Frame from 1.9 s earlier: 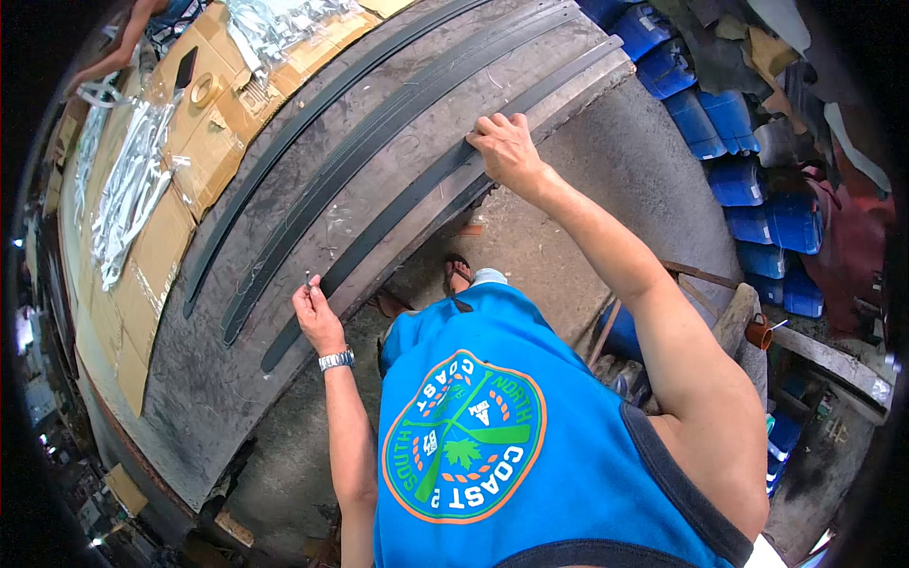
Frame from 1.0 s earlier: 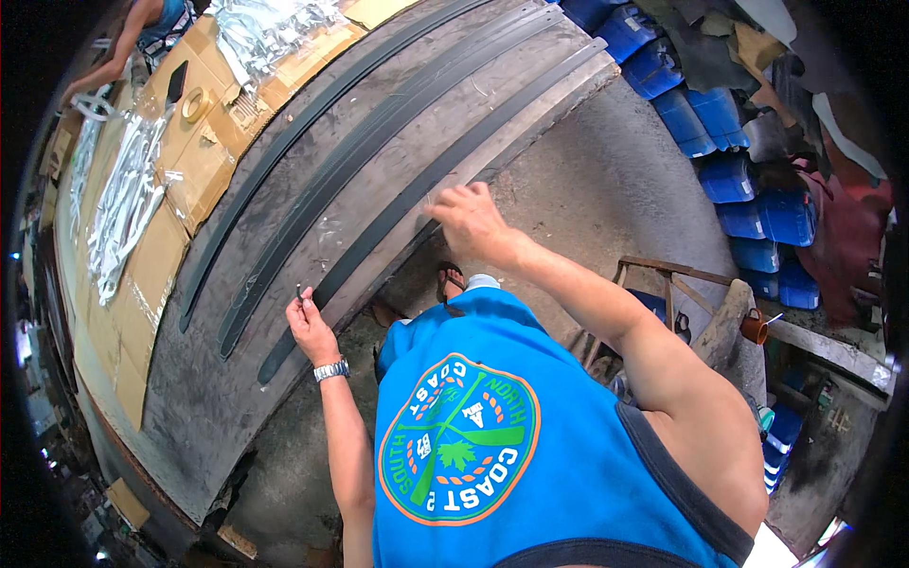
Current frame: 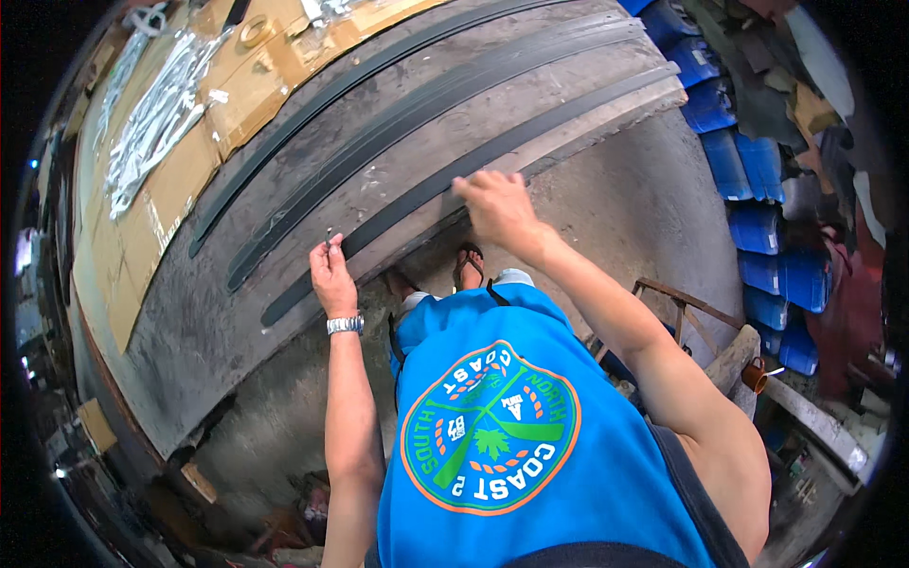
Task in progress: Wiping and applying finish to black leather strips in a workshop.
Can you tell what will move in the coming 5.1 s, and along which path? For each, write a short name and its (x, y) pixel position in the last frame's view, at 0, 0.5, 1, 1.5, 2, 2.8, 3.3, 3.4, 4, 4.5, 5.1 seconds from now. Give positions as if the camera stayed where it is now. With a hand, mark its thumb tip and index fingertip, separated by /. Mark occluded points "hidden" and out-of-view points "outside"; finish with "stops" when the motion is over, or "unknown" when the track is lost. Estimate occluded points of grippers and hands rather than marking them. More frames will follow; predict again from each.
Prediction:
orange and navy cloth rag: hidden hidden hidden hidden hidden hidden (605, 513) (609, 508) (303, 257) (551, 108) (566, 118)
small thin dark tool: (328, 239) (333, 235) (241, 315) (253, 316) hidden hidden (262, 274) (257, 274) (264, 285) (255, 293) (254, 296)
left hand: (333, 246)/(333, 240) (338, 244)/(341, 238) (248, 322)/(251, 317) (260, 325)/(264, 320) (266, 316)/(267, 307) (348, 290)/(348, 268) (269, 275)/(269, 270) (264, 273)/(265, 269) (269, 283)/(270, 277) (258, 292)/(260, 289) (256, 301)/(254, 299)
right hand: (477, 202)/(459, 183) (427, 234)/(407, 216) (422, 250)/(406, 224) (337, 310)/(315, 297) (315, 336)/(317, 331) (595, 493)/(605, 500) (608, 506)/(620, 508) (607, 498)/(623, 498) (309, 290)/(300, 278) (539, 120)/(551, 109) (557, 142)/(557, 130)

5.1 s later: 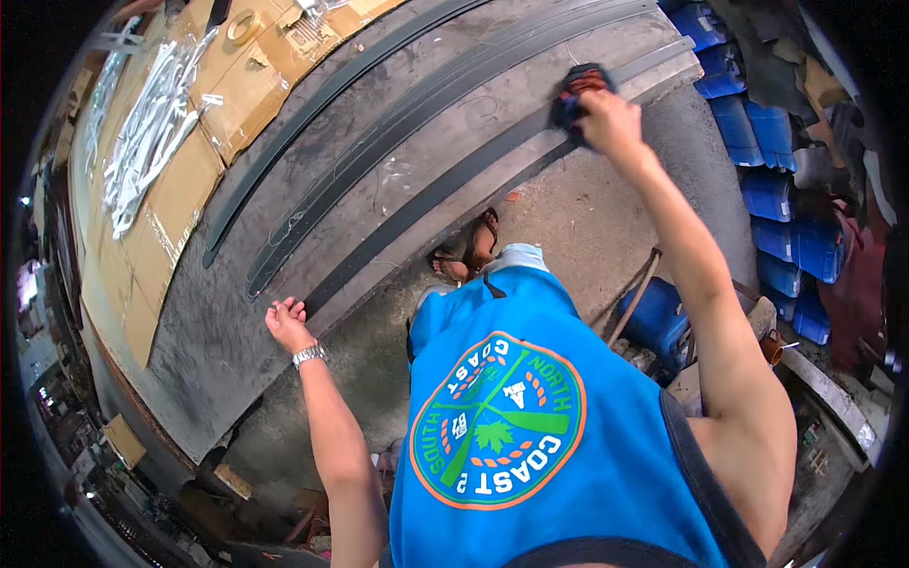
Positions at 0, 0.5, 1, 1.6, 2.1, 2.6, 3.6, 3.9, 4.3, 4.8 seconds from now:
orange and navy cloth rag: (584, 98) (366, 228) (396, 163) stops
small thin dark tool: (275, 299) (274, 301) (311, 228) (308, 187) (333, 202) (362, 219) (377, 225) stops
left hand: (278, 303)/(276, 301) (278, 300)/(276, 297) (320, 236)/(315, 229) (310, 190)/(321, 189) (323, 218)/(326, 210) (369, 231)/(368, 225) (383, 235)/(383, 229) stops
right hand: (575, 122)/(575, 110) (384, 253)/(370, 245) (508, 213)/(510, 185) (647, 438)/(656, 427) (654, 432)/(663, 425) (570, 269)/(560, 242) (492, 209)/(476, 195) (483, 212)/(467, 201) (473, 230)/(459, 213) (460, 238)/(448, 216)

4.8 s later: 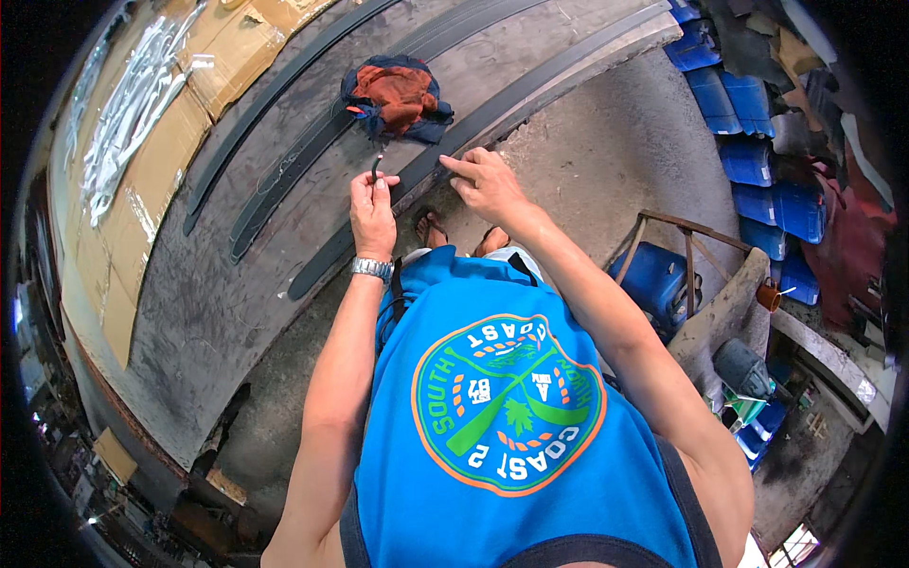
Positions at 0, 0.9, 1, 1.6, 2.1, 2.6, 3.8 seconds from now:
orange and navy cloth rag: (395, 98) (395, 98) (395, 98) (395, 98) (395, 98) (395, 98) (458, 105)
small thin dark tool: (375, 168) (371, 172) (371, 172) (371, 174) (370, 173) (372, 173) (348, 179)
left hand: (381, 180)/(381, 176) (376, 184)/(377, 178) (376, 184)/(377, 178) (375, 187)/(376, 182) (376, 185)/(377, 180) (378, 184)/(378, 179) (359, 186)/(363, 183)
right hand: (459, 182)/(446, 161) (510, 141)/(502, 116) (509, 140)/(500, 118) (521, 135)/(506, 117) (528, 125)/(511, 109) (526, 134)/(506, 117) (484, 128)/(468, 112)

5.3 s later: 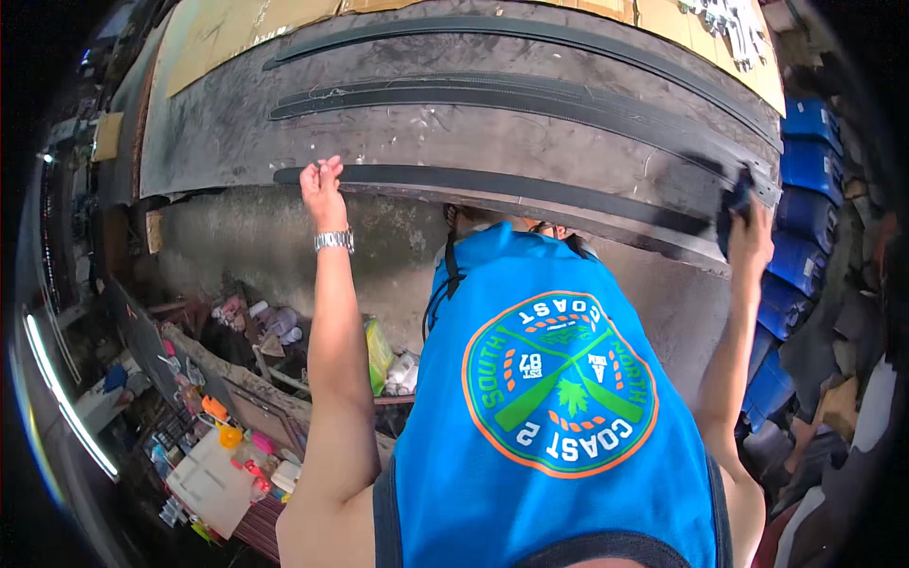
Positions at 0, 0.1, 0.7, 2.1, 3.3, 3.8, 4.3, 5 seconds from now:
orange and navy cloth rag: (736, 209) (706, 171) (680, 167) stops
small thin dark tool: (318, 165) (324, 173) (359, 171) (363, 168) (352, 171) (414, 154) (396, 143) (464, 149)
long black leather strip: (544, 189) (544, 189) (545, 189) (538, 184) (544, 186) (575, 192) (560, 211) (560, 211)
left hand: (323, 164)/(323, 162) (333, 175)/(332, 174) (369, 177)/(365, 174) (370, 175)/(369, 171) (361, 175)/(360, 173) (416, 163)/(417, 160) (394, 152)/(399, 148) (457, 156)/(464, 151)
right hand: (738, 213)/(751, 191) (704, 187)/(714, 159) (522, 210)/(494, 191) (575, 221)/(549, 196) (606, 211)/(602, 185) (613, 227)/(621, 193) (552, 269)/(572, 246) (512, 368)/(532, 365)

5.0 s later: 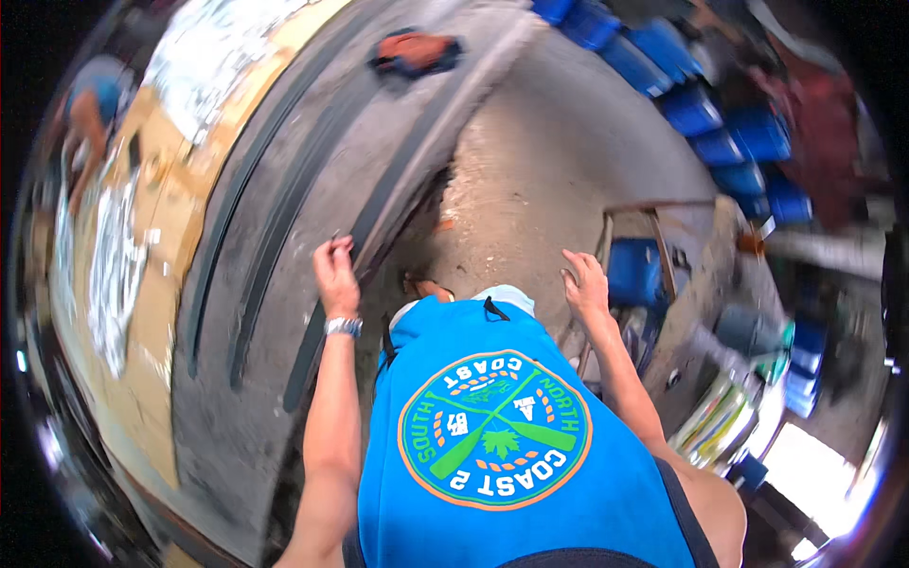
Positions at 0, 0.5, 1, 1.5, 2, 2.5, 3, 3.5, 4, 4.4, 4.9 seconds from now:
small thin dark tool: (337, 239) (276, 210) (274, 207) (313, 225) (339, 250) (340, 272) stops
long black leather strip: (391, 177) (391, 177) (391, 177) (391, 177) (391, 177) (393, 189) (389, 190) (380, 193) stops
left hand: (339, 247)/(339, 240) (284, 215)/(285, 212) (285, 212)/(283, 210) (320, 234)/(319, 230) (342, 259)/(341, 254) (343, 277)/(341, 270) stops
right hand: (563, 276)/(565, 255) (640, 393)/(649, 379) (657, 372)/(664, 365) (679, 382)/(687, 376) (504, 224)/(492, 207) (440, 196)/(423, 185) (437, 204)/(413, 191) (438, 217)/(405, 204) (427, 222)/(404, 209) (435, 211)/(408, 195) (434, 212)/(410, 196)

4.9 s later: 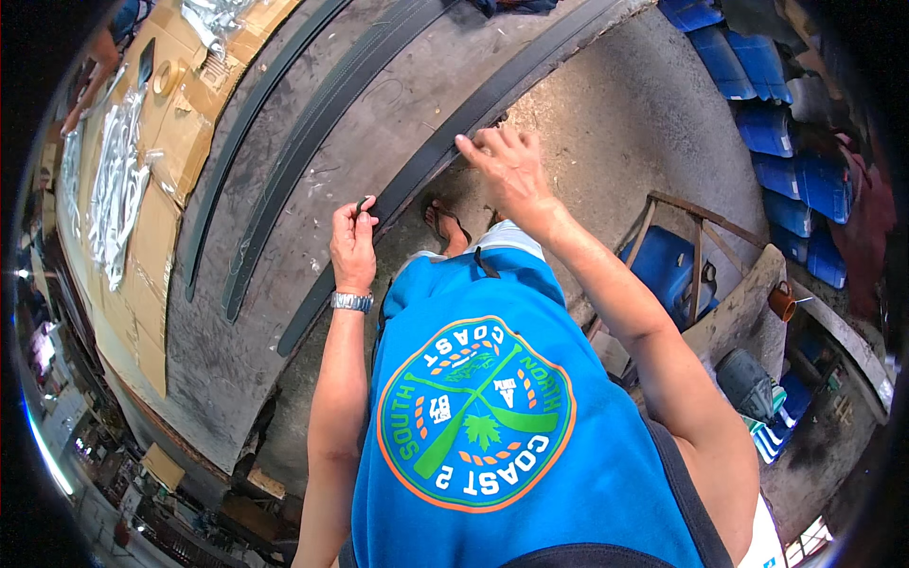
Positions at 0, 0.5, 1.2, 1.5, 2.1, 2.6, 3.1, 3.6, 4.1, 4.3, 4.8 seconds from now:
orange and navy cloth rag: (516, 6) (516, 6) (516, 6) (516, 6) outside (420, 139) (491, 80) (551, 33) outside outside outside
small thin dark tool: (361, 206) (359, 206) (358, 208) (360, 205) (374, 234) (360, 209) (354, 209) (338, 212) (303, 283) (301, 277) (316, 250)
left hand: (363, 214)/(363, 206) (363, 214)/(362, 207) (362, 215)/(364, 206) (363, 214)/(364, 205) (377, 243)/(373, 236) (366, 220)/(366, 214) (361, 220)/(361, 211) (347, 218)/(348, 210) (313, 284)/(315, 277) (310, 279)/(309, 272) (319, 259)/(316, 256)
right hand: (484, 169)/(461, 144) (488, 164)/(467, 141) (477, 168)/(460, 144) (478, 167)/(463, 139) (479, 13)/outside (424, 186)/(415, 183) (475, 115)/(468, 112) (540, 44)/(540, 36) outside (462, 118)/(437, 103) (478, 187)/(459, 161)

